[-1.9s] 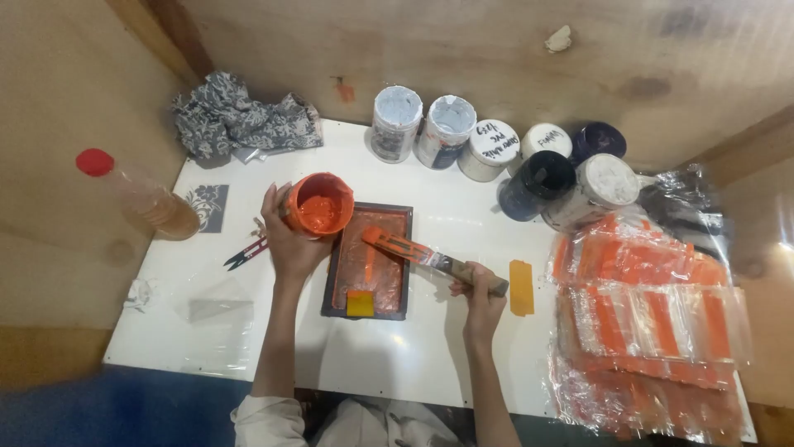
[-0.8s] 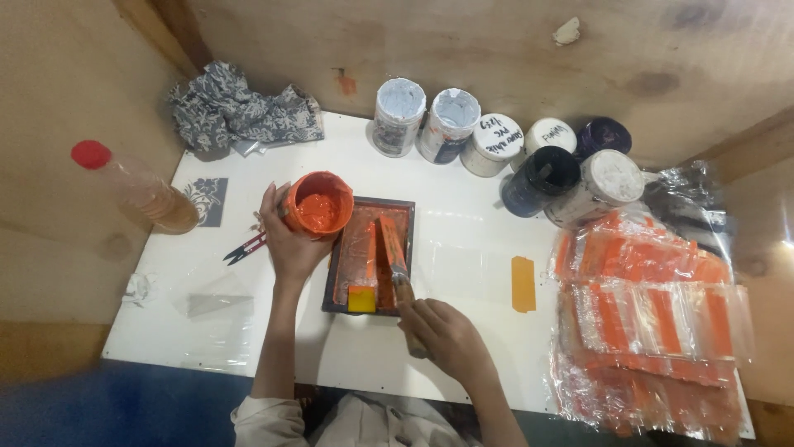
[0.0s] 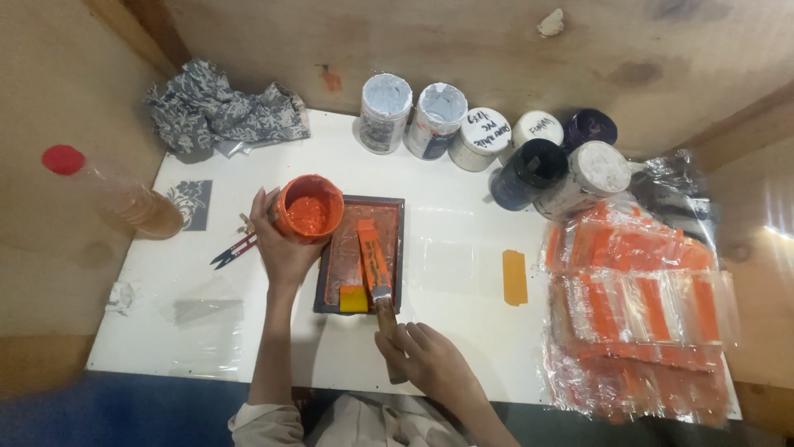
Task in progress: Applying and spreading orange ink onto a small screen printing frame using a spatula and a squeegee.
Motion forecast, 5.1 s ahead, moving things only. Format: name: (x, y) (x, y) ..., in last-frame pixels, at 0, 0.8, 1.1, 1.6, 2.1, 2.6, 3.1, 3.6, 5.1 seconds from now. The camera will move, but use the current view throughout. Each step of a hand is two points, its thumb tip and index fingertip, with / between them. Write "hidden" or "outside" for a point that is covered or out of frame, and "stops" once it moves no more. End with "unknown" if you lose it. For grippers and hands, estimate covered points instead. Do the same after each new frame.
orange ink cup: (309, 209) (313, 220) (321, 232) (303, 178) (305, 139) stops
wooden-handled spatula: (382, 296) (421, 312) (391, 298) (327, 205) (323, 145) stops
black-and-white patterned cloth: (221, 112) (221, 112) (221, 112) (221, 112) (221, 112) (221, 112) (220, 114) (244, 171) (244, 174)
left hand: (335, 230)/(262, 191) (333, 242)/(272, 198) (329, 249)/(287, 206) (319, 204)/(242, 169) (332, 157)/(258, 131) (221, 124)/(147, 133) (215, 147)/(159, 136) (294, 264)/(234, 225) (222, 289)/(253, 245)
right hand: (406, 346)/(383, 337) (455, 383)/(456, 366) (425, 345)/(423, 326) (367, 259)/(388, 200) (418, 290)/(433, 255) (422, 307)/(439, 272) (408, 306)/(416, 272) (282, 257)/(281, 242) (254, 251)/(248, 254)

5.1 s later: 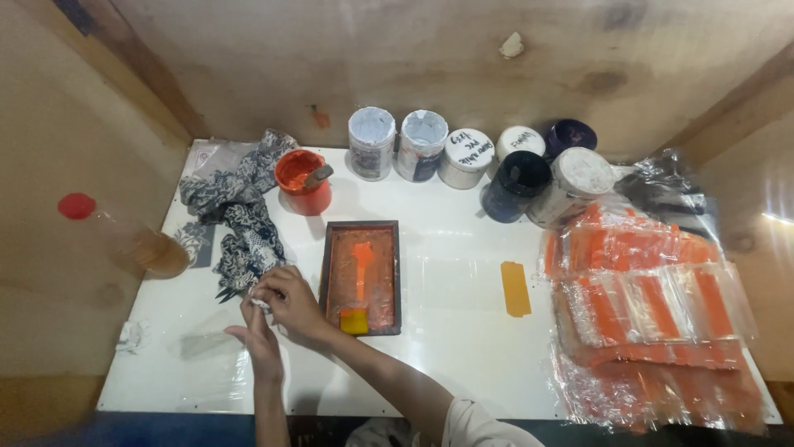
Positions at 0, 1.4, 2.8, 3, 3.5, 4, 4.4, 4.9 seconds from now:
wooden-handled spatula: (314, 178) (314, 178) (314, 178) (314, 178) (314, 178) (284, 150) (257, 143) (260, 131)
small yellow squeegee: (354, 320) (354, 320) (344, 323) (344, 320) (347, 291) (359, 295) stops
black-and-white patterned cloth: (242, 217) (229, 225) (224, 236) stops
left hand: (225, 329)/(256, 285) (256, 306)/(277, 305) (329, 341)/(319, 253) (320, 338)/(329, 255) (333, 327)/(326, 259) (303, 187)/(297, 148) (262, 178)/(262, 127) (261, 151)/(268, 108)
right hand: (255, 289)/(250, 293) (262, 300)/(254, 292) (367, 326)/(354, 330) (365, 324)/(356, 331) (359, 292)/(355, 289) (371, 296)/(367, 288) (376, 298)/(373, 289) (376, 299)/(373, 292)

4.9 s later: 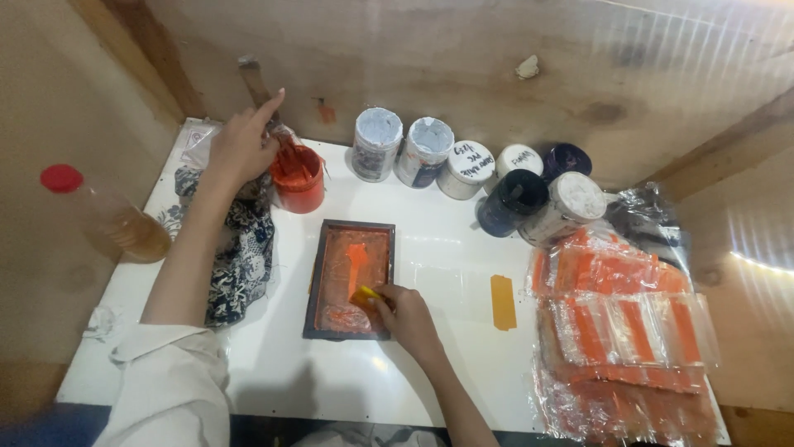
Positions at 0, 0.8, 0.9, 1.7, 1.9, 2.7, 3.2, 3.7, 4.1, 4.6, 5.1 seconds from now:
small yellow squeegee: (366, 297) (366, 260) (361, 252) (356, 249) (357, 246) (346, 301) (352, 255) (347, 300) (353, 252) (350, 292) (351, 281)
left hand: (273, 140)/(284, 96) (340, 287)/(335, 244) (332, 321)/(329, 248) (333, 343)/(329, 260) (333, 343)/(329, 260) (323, 343)/(325, 257) (330, 341)/(327, 259) (327, 342)/(325, 259) (328, 341)/(327, 258) (326, 342)/(327, 261) (321, 336)/(329, 261)
right hand: (375, 302)/(373, 294) (375, 268)/(374, 260) (371, 255)/(367, 250) (364, 251)/(363, 249) (365, 249)/(362, 247) (356, 311)/(351, 300) (360, 258)/(358, 254) (352, 307)/(353, 299) (366, 269)/(357, 253) (357, 302)/(353, 291) (358, 284)/(355, 282)

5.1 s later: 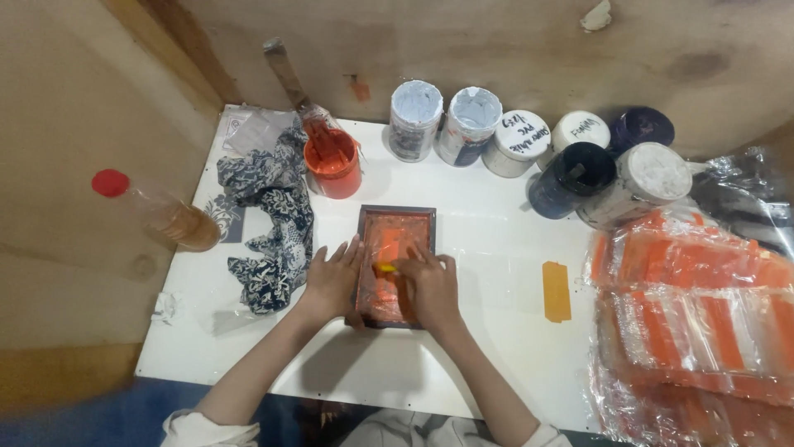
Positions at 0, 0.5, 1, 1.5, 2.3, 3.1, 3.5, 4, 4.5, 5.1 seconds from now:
small yellow squeegee: (386, 268) (386, 295) (395, 236) (391, 235) (385, 301) (390, 256) (386, 243) (384, 285) (392, 245) (394, 237)
left hand: (358, 322)/(364, 246) (362, 319)/(366, 246) (362, 323)/(364, 249) (350, 313)/(352, 297) (363, 322)/(352, 262) (359, 333)/(364, 278) (360, 333)/(358, 284) (362, 329)/(358, 268) (364, 326)/(354, 265) (362, 326)/(360, 255)
right hand: (394, 272)/(390, 269) (392, 304)/(391, 298) (407, 249)/(402, 240) (406, 272)/(400, 239) (405, 309)/(394, 306) (403, 266)/(401, 259) (402, 261)/(388, 247) (402, 297)/(390, 290) (398, 249)/(392, 242) (407, 239)/(400, 237)

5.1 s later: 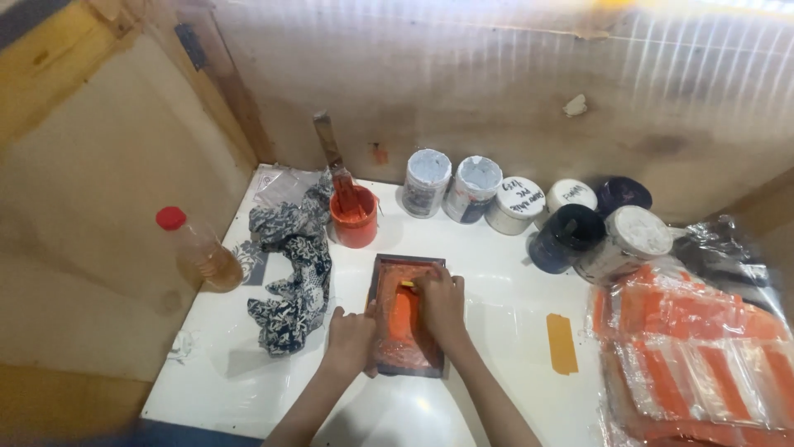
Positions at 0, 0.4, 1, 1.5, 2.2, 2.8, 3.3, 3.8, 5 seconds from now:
small yellow squeegee: (407, 284) (400, 310) (400, 289) (404, 291) (406, 313) (404, 291) (402, 327) (402, 278) (400, 330)
right hand: (420, 287)/(413, 285) (409, 335)/(403, 311) (411, 296)/(404, 292) (415, 296)/(405, 292) (416, 328)/(411, 314) (412, 298)/(404, 291) (410, 330)/(410, 340) (410, 290)/(403, 277) (412, 348)/(404, 332)

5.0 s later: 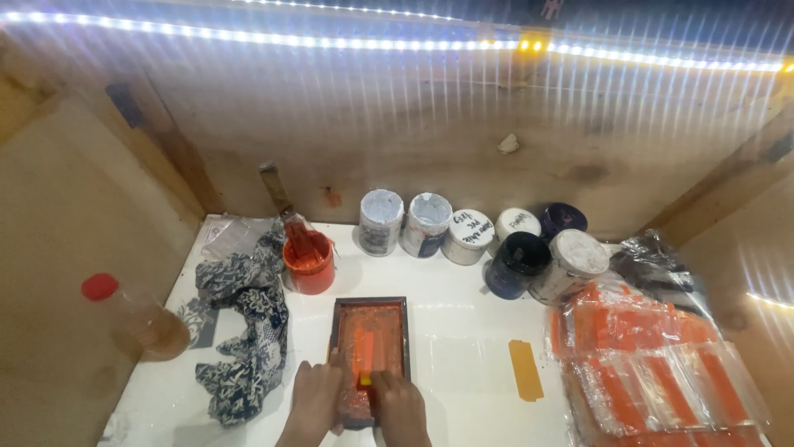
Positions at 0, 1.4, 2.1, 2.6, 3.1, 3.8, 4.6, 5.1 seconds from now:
small yellow squeegee: (366, 380) (364, 381) (363, 327) (361, 395) (362, 353) (365, 386) (354, 366) (367, 344)
left hand: (337, 434)/(335, 356) (338, 403)/(337, 363) (338, 436)/(332, 357) (336, 435)/(333, 351) (338, 433)/(333, 354) (339, 436)/(330, 383) (339, 433)/(339, 354) (342, 435)/(335, 370)
right hand: (380, 399)/(370, 382) (363, 386)/(368, 383) (367, 329)/(370, 332) (373, 407)/(369, 396) (383, 373)/(374, 380) (371, 396)/(378, 402) (366, 380)/(357, 365) (370, 348)/(373, 343)

